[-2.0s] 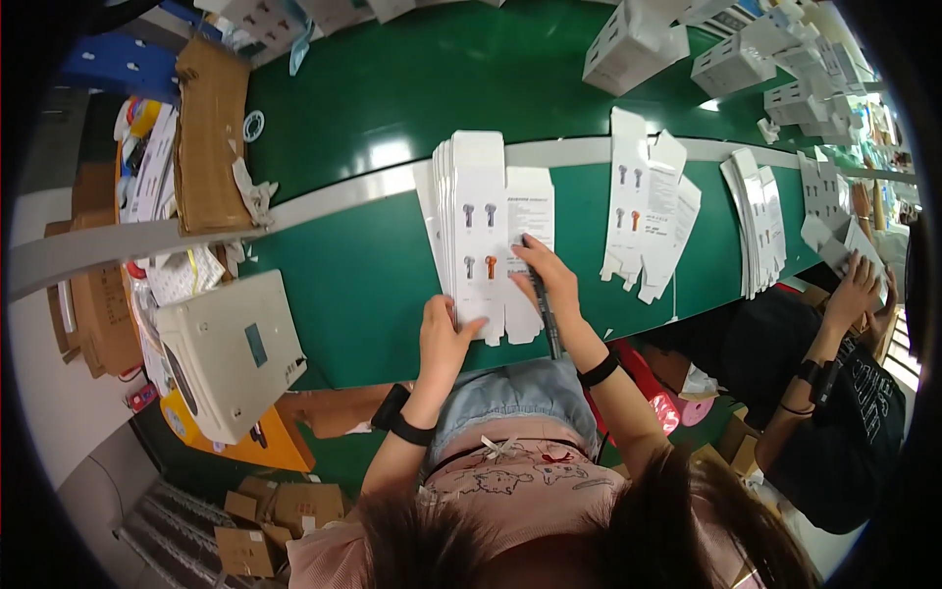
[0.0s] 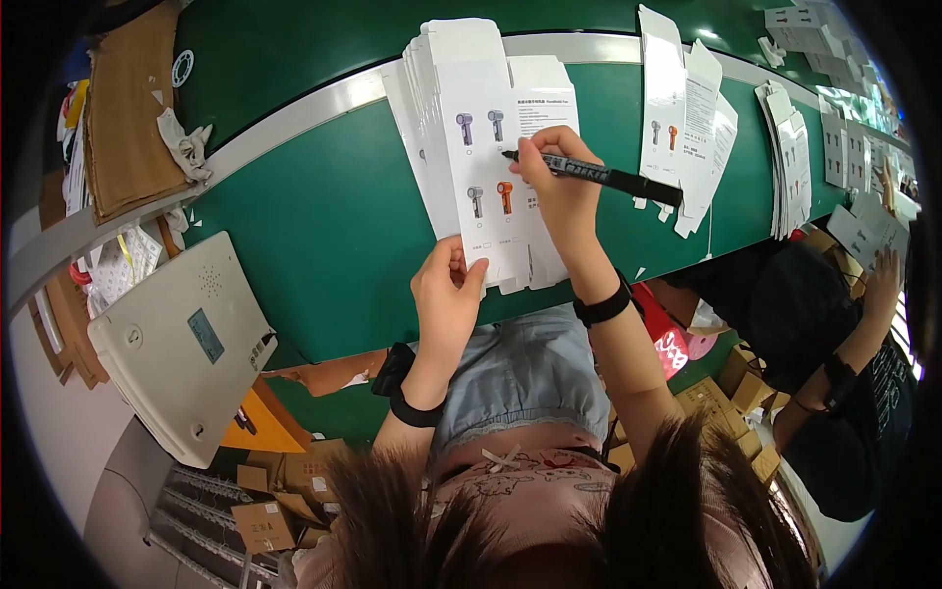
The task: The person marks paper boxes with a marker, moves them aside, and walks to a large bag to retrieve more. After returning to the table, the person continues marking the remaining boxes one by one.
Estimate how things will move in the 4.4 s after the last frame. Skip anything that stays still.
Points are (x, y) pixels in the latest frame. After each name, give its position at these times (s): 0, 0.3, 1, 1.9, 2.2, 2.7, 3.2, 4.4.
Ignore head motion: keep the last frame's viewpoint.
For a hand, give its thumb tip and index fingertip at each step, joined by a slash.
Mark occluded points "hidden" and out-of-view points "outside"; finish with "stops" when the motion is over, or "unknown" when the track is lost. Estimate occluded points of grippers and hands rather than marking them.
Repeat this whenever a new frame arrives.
black marker pen: (596, 175) (588, 180) (574, 256) (718, 253) (585, 177) (572, 179) (560, 269) (576, 190)
flat white printed paper box: (500, 159) (504, 159) (511, 159) (663, 129) (663, 129) (663, 129) (663, 129) hidden
flat white printed paper box: hidden hidden hidden (506, 153) (495, 164) (499, 160) (503, 156) (676, 128)
right hand: (522, 148)/(529, 154) (516, 146)/(523, 149) (505, 231)/(513, 236) (690, 202)/(676, 189) (513, 146)/(519, 145) (508, 143)/(514, 147) (495, 239)/(505, 238) (511, 156)/(517, 158)

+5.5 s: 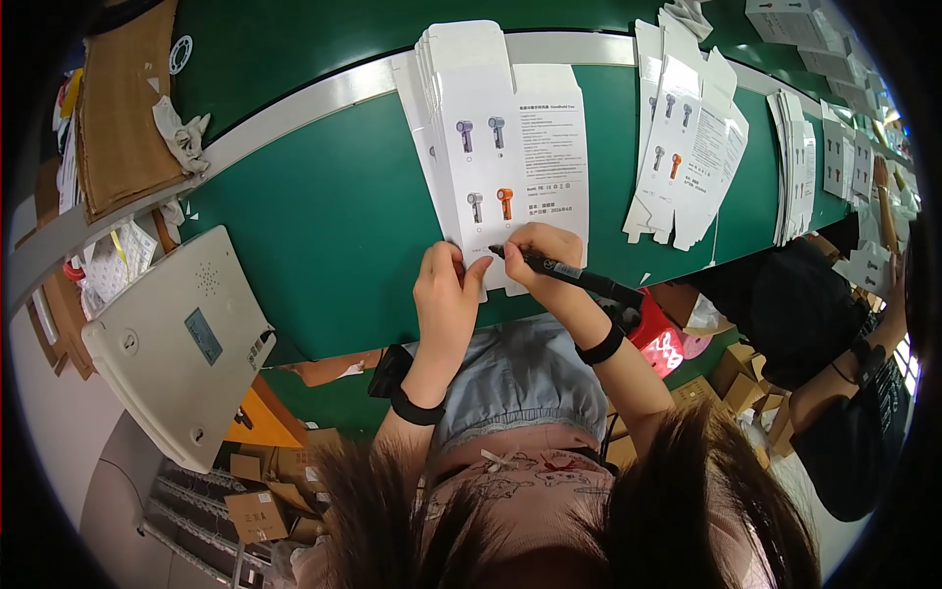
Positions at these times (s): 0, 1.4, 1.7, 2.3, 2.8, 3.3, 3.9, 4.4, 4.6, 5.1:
black marker pen: (568, 274) (585, 182) (579, 187) (562, 274) (740, 307) (577, 179) (582, 179) (561, 277) (557, 277) (723, 300)
flat white printed paper box: (512, 165) (684, 155) (684, 155) (684, 155) (684, 155) (684, 155) (684, 155) (684, 155) (684, 155) hidden
flat white printed paper box: hidden (497, 166) (501, 166) (503, 164) (569, 155) (704, 155) (704, 155) (704, 155) (704, 155) hidden
flat white printed paper box: hidden hidden hidden hidden (485, 175) (502, 169) (505, 167) (504, 167) (506, 166) (698, 157)
left hand: (485, 260)/(458, 266) (489, 268)/(457, 257) (491, 270)/(461, 261) (485, 267)/(457, 259) (567, 276)/(540, 255) (482, 273)/(454, 264) (480, 271)/(457, 268) (480, 270)/(457, 264) (480, 269)/(459, 265) (612, 284)/(592, 255)
right hand: (508, 246)/(516, 248) (515, 155)/(522, 159) (514, 156)/(518, 159) (500, 256)/(507, 252) (739, 265)/(718, 268) (514, 155)/(516, 161) (520, 154)/(522, 162) (502, 251)/(508, 253) (507, 250)/(510, 255) (705, 244)/(690, 246)

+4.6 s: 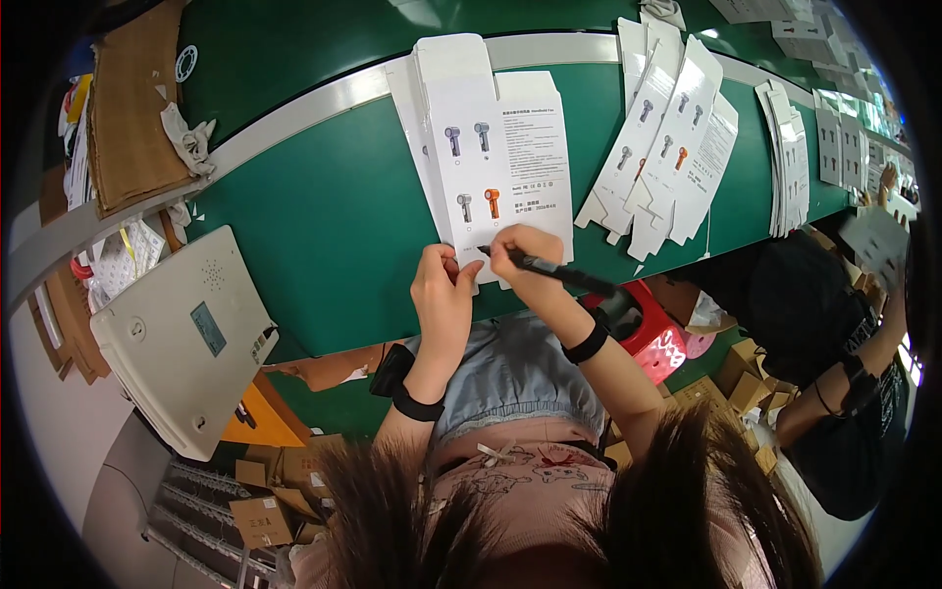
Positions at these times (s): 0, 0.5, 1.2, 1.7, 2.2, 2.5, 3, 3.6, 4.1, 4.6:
black marker pen: (549, 269) (713, 285) (561, 187) (556, 268) (662, 288) (726, 296) (564, 173) (562, 257) (569, 254) (579, 267)
flat white printed paper box: (496, 163) (681, 146) (681, 146) (681, 146) (681, 146) hidden hidden hidden hidden hidden
flat white printed paper box: hidden (491, 169) (491, 167) (495, 166) (511, 168) (682, 153) stops
left hand: (475, 264)/(454, 260) (601, 273)/(581, 246) (479, 267)/(453, 262) (479, 264)/(456, 260) (502, 287)/(479, 281) (598, 259)/(577, 233) (478, 267)/(448, 253) (474, 263)/(451, 250) (476, 266)/(451, 253) (469, 262)/(445, 250)
right hand: (500, 244)/(503, 250) (692, 231)/(677, 234) (501, 158)/(505, 162) (494, 248)/(501, 249) (630, 243)/(621, 253) (711, 238)/(697, 246) (502, 154)/(505, 159) (500, 237)/(507, 241) (506, 242)/(511, 241) (543, 234)/(544, 220)

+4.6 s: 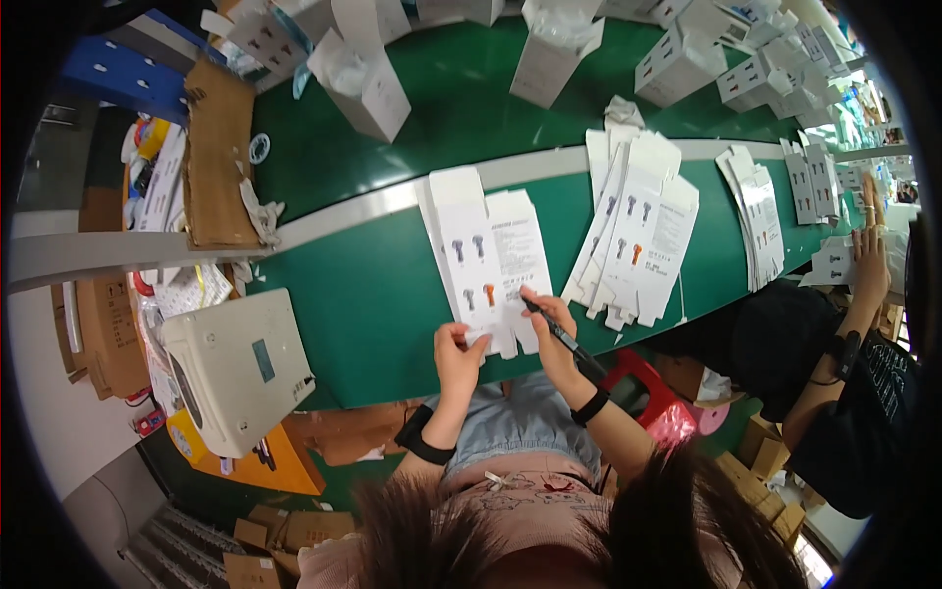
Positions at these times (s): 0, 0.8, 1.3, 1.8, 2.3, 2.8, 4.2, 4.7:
black marker pen: (564, 337) (694, 319) (689, 272) (627, 205) (521, 100) (523, 138) (554, 176) (551, 182)
flat white printed paper box: (493, 265) (647, 211) stops
open white box with wrapped fan: (361, 85) (361, 85) (280, 52) (267, 45) (243, 33) stops
open white box with wrapped fan: (556, 52) (556, 52) (556, 52) (556, 52) (420, 27) (279, 61) (266, 52) (277, 48)
left hand: (479, 340)/(460, 329) (352, 151)/(286, 149) (321, 68)/(274, 77) (301, 67)/(255, 85) (437, 101)/(407, 55) (335, 84)/(291, 92) (314, 80)/(259, 80) (308, 70)/(277, 65)
right hand: (534, 313)/(535, 302) (686, 277)/(677, 263) (677, 222)/(663, 207) (597, 158)/(597, 143) (492, 73)/(503, 58) (490, 91)/(480, 83) (525, 132)/(509, 121) (523, 135)/(509, 126)

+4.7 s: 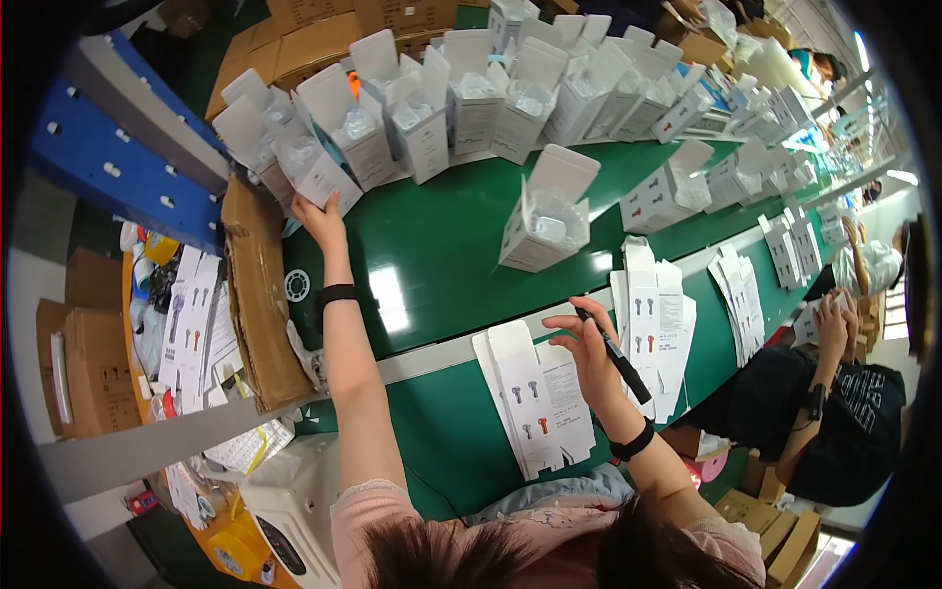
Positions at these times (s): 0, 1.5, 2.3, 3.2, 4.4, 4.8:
black marker pen: (614, 355) (726, 413) (660, 298) (744, 311) (688, 313) (620, 372)
open white box with wrapped fan: (312, 171) (316, 188) (284, 193) (270, 211) stops
open white box with wrapped fan: (546, 219) (522, 193) (489, 179) (443, 193) (580, 293) (548, 281)
open white box with wrapped fan: (667, 193) (667, 193) (667, 193) (747, 282) (740, 287) (740, 287)
open white box with wrapped fan: (736, 177) (736, 177) (736, 177) (736, 177) (700, 253) (649, 308)
left hand: (337, 193)/(304, 183) (507, 219)/(449, 189) (329, 197)/(281, 234) (449, 219)/(390, 207) (585, 327)/(541, 283) (560, 312)/(509, 279)
right hand: (593, 318)/(574, 301) (719, 383)/(708, 367) (643, 271)/(677, 243) (741, 291)/(772, 304) (683, 271)/(702, 257) (621, 331)/(659, 312)

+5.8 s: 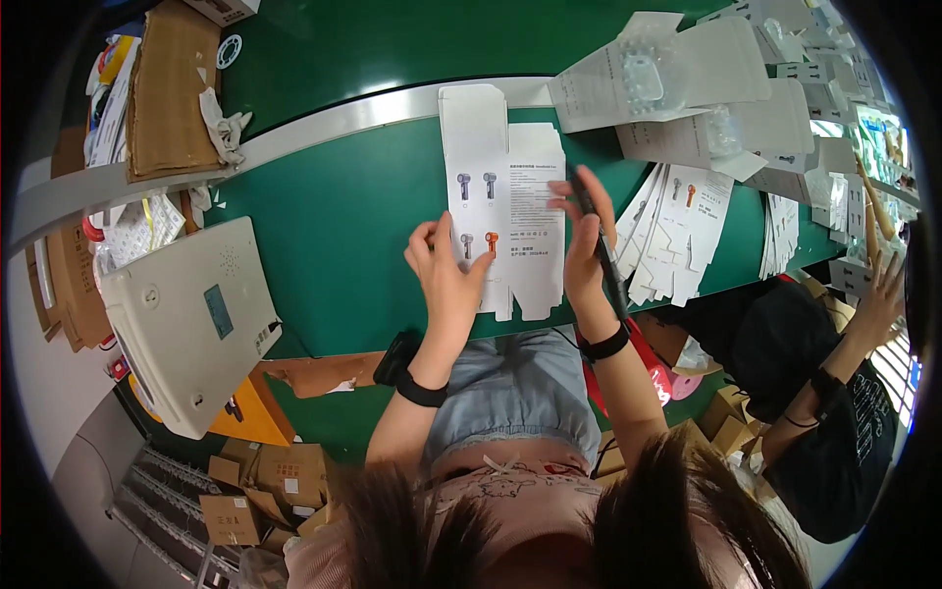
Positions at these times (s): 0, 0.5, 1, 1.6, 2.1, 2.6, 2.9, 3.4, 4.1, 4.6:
black marker pen: (598, 243) (564, 217) (593, 278) (583, 283) (736, 404) (717, 369) (725, 370) (726, 332) (709, 321) (709, 310)
flat white printed paper box: (505, 209) (505, 210) (510, 199) (509, 193) (621, 307) (699, 226) stops
open white box with wrapped fan: (225, 9) (225, 9) (225, 9) (225, 9) (225, 9) (225, 9) outside outside outside outside
left hand: (480, 255)/(447, 221) (486, 303)/(455, 276) (489, 289)/(459, 262) (485, 285)/(460, 264) (556, 361)/(557, 325) (325, 54)/(294, 52) outside/(231, 21) outside outside outside
right hand: (559, 206)/(578, 176) (499, 202)/(508, 205) (525, 245)/(534, 250) (520, 265)/(526, 261) (753, 357)/(750, 336) (733, 332)/(728, 313) (737, 324)/(733, 308) (728, 280)/(725, 269) (708, 266)/(707, 257) (717, 254)/(723, 243)

